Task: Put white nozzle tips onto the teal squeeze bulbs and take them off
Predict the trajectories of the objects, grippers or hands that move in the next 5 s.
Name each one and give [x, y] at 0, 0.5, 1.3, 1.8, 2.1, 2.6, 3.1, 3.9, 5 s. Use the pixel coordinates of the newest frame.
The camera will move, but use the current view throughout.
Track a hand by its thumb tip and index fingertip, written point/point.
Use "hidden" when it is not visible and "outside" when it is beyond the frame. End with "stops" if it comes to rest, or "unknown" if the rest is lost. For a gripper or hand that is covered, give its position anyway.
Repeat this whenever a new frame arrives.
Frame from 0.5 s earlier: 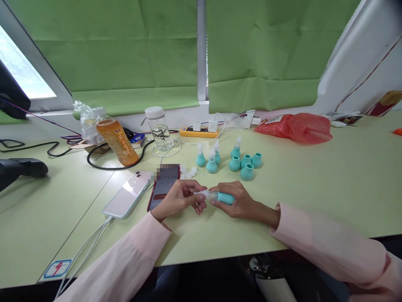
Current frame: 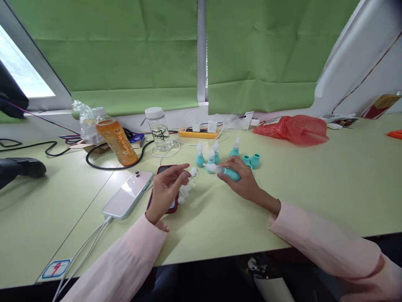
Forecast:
teal squeeze bulb: [232, 174] [223, 171] stops
white nozzle tip: [214, 169] [224, 160] stops
white nozzle tip: [185, 191] [185, 191] [185, 191] [185, 191] [192, 190] [204, 188] [205, 187] [205, 187] [202, 189]
left hand: [188, 174]/[190, 167] [194, 191]/[199, 178] [196, 193]/[203, 193] [190, 184]/[200, 178] [187, 181]/[195, 177] [201, 189]/[202, 186] [201, 188]/[204, 187] [204, 191]/[208, 184] [205, 193]/[205, 184]
right hand: [220, 175]/[218, 168] [223, 167]/[225, 160] [223, 173]/[232, 156] [209, 193]/[207, 181] [194, 200]/[189, 193] [204, 185]/[204, 184] [206, 183]/[204, 182] [207, 181]/[204, 186] [206, 184]/[201, 189]

